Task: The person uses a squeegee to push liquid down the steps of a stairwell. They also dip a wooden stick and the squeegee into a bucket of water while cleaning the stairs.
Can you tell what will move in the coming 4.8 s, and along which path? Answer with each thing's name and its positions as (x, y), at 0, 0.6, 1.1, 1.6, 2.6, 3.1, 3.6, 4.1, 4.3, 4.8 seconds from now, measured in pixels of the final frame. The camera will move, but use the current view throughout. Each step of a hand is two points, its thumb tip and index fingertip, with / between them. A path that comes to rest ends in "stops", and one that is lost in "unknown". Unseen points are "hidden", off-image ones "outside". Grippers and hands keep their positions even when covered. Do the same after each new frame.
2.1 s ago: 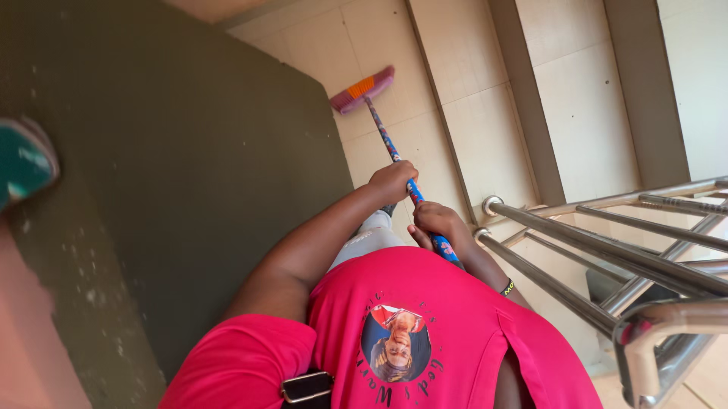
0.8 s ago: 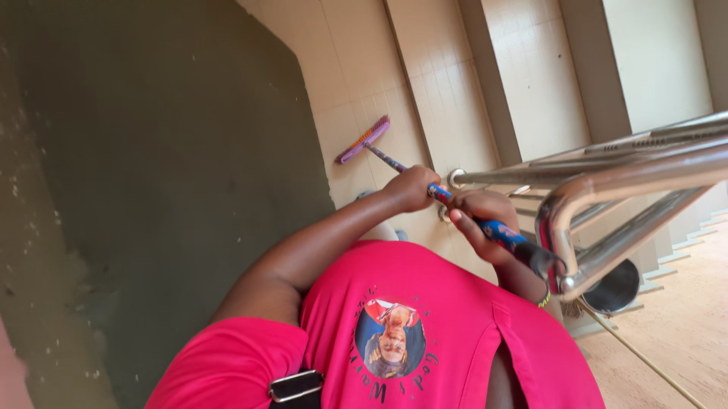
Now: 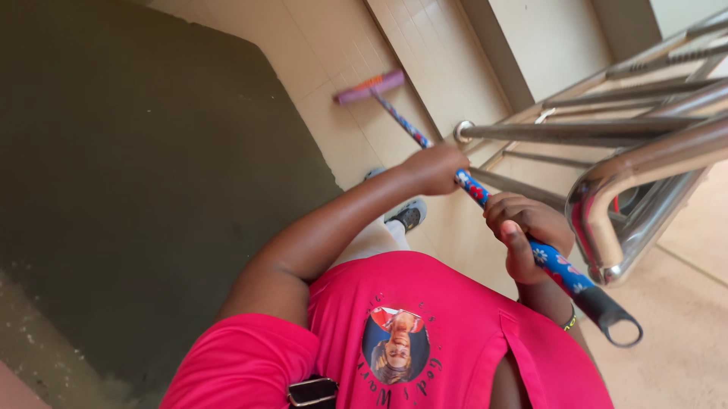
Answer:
purple and orange broom with blue floral handle: (422, 141) (434, 154) (410, 136) (438, 156) (476, 282) (456, 261) (477, 295) (427, 247) (437, 268) (409, 241)
left hand: (460, 181)/(457, 179) (461, 202)/(456, 198) (433, 182)/(428, 177) (463, 209)/(458, 202) (496, 297)/(490, 294) (472, 267)/(468, 265) (496, 309)/(488, 304) (443, 258)/(438, 254) (463, 284)/(456, 278) (427, 252)/(421, 245)
right hand: (505, 219)/(513, 239) (497, 230)/(498, 246) (455, 216)/(461, 229) (510, 245)/(514, 260) (539, 375)/(541, 386) (498, 365)/(500, 367) (542, 406)/outside (461, 344)/(465, 347) (485, 349)/(492, 357) (433, 330)/(443, 328)

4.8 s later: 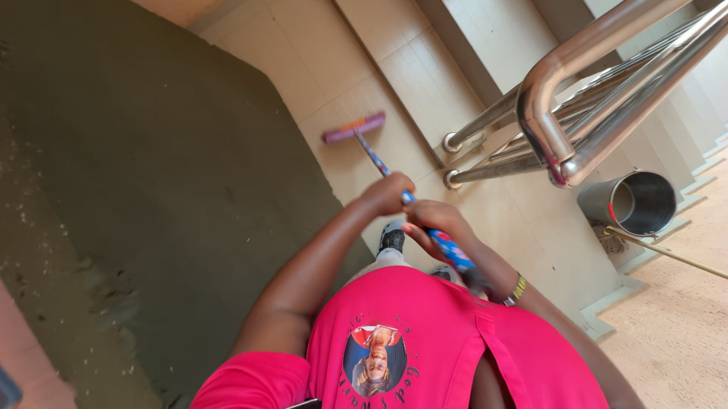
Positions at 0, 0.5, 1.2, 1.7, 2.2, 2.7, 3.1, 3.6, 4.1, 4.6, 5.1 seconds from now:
purple and orange broom with blue floral handle: (386, 172) (405, 219) (474, 309) (450, 281) (487, 303) (460, 237) (495, 270) (457, 240) (519, 304) (496, 310) (569, 376)
left hand: (410, 205)/(404, 199) (433, 243)/(423, 239) (490, 320)/(491, 314) (467, 295)/(458, 290) (520, 311)/(505, 311) (475, 256)/(467, 253) (534, 302)/(512, 301) (472, 269)/(470, 266) (545, 333)/(532, 329) (505, 320)/(494, 318) (582, 386)/(575, 381)
right hand: (403, 229)/(413, 226) (426, 280)/(441, 280) (525, 391)/(543, 395) (485, 363)/(503, 360) (563, 388)/(584, 395) (491, 301)/(502, 305) (555, 355)/(572, 367) (490, 315)/(502, 320) (587, 383)/(602, 399) (537, 389)/(552, 394) outside

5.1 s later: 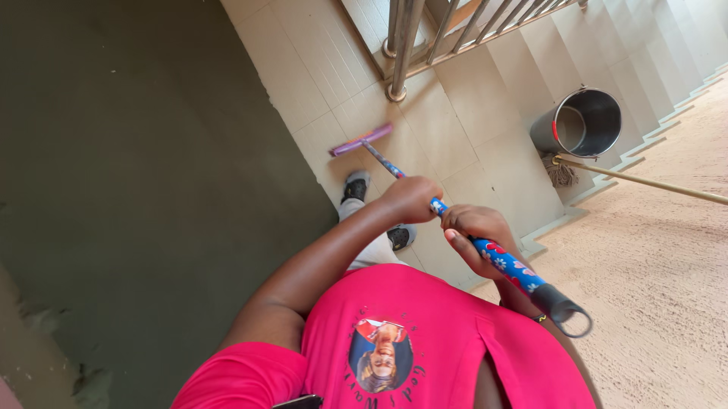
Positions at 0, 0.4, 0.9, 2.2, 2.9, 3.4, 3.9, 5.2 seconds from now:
purple and orange broom with blue floral handle: (399, 174) (353, 155) (363, 177) (369, 125) (465, 181) (438, 201) (505, 194) (544, 54)
left hand: (434, 211)/(429, 209) (386, 180)/(379, 182) (406, 203)/(401, 201) (410, 165)/(402, 163) (494, 211)/(481, 213) (457, 223)/(450, 224) (528, 221)/(519, 221) (566, 92)/(550, 101)
right hand: (445, 231)/(463, 240) (380, 215)/(393, 216) (396, 211)/(412, 216) (405, 179)/(422, 182) (514, 251)/(538, 247) (482, 260)/(502, 255) (587, 257)/(598, 259) (649, 46)/(646, 73)

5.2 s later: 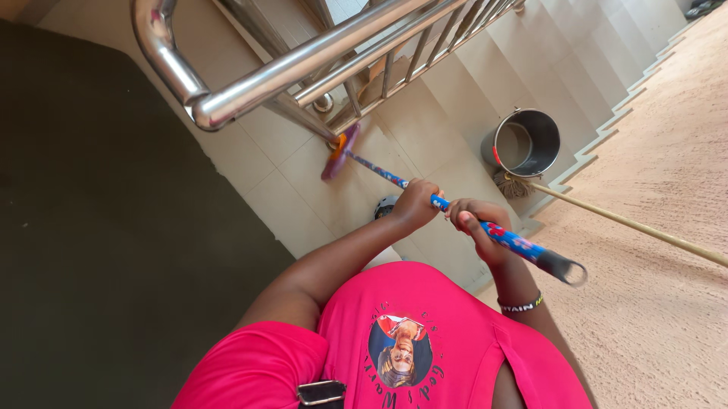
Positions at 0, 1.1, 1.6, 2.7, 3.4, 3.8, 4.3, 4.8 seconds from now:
purple and orange broom with blue floral handle: (402, 183) (412, 144) (443, 170) (453, 267) (373, 304) (378, 301) (350, 299) (388, 307)
left hand: (444, 194)/(432, 203) (466, 154)/(448, 162) (489, 200)/(483, 198) (493, 286)/(484, 284) (415, 300)/(407, 302) (425, 283)/(417, 285) (389, 286)/(386, 285) (438, 297)/(433, 294)
right hand: (460, 212)/(467, 230) (481, 157)/(484, 173) (526, 193)/(531, 218) (516, 349)/(523, 358) (421, 362)/(434, 360) (470, 388)/(473, 376) (414, 330)/(420, 338) (473, 388)/(490, 393)

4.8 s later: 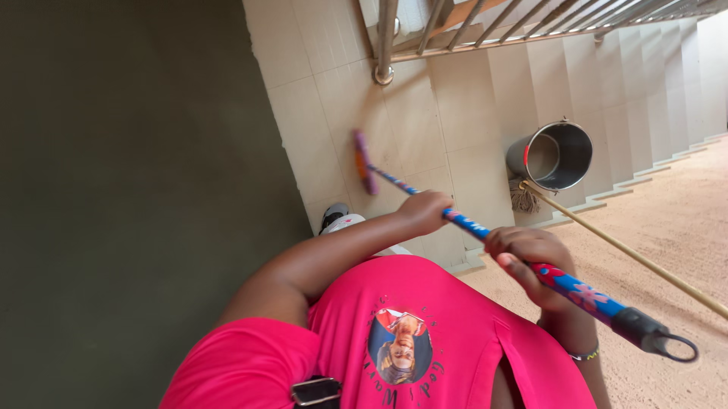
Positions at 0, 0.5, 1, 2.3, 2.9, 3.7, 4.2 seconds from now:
purple and orange broom with blue floral handle: (411, 191) (436, 190) (474, 187) (509, 85) (543, 57) (532, 145) (575, 160)
left hand: (449, 219)/(445, 215) (466, 214)/(458, 216) (492, 222)/(476, 222) (511, 160)/(495, 156) (536, 123)/(518, 121) (502, 175)/(487, 167) (525, 220)/(523, 209)
right hand: (499, 257)/(513, 268) (485, 244)/(493, 250) (509, 286)/(532, 290) (633, 135)/(655, 150) (573, 100)/(600, 104) (591, 148)/(600, 158) (592, 243)/(582, 258)

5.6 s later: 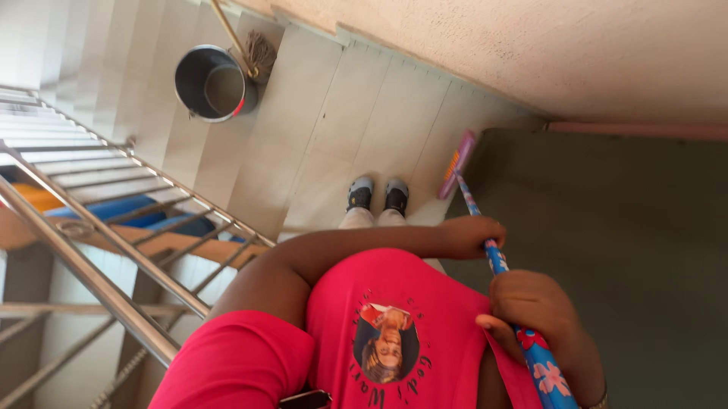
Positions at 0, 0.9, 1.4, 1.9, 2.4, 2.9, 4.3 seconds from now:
purple and orange broom with blue floral handle: (474, 210) (478, 262) (458, 270) (431, 263) (478, 290) (407, 242) (447, 128)
left hand: (497, 259)/(493, 248) (493, 294)/(491, 288) (469, 285)/(471, 280) (450, 276)/(452, 269) (502, 306)/(498, 299) (426, 254)/(427, 247) (467, 171)/(468, 167)
right hand: (471, 319)/(499, 320) (496, 348)/(507, 357) (484, 367)/(495, 365) (504, 373)/(501, 372) (529, 386)/(533, 392) (467, 341)/(470, 337) (514, 180)/(508, 183)

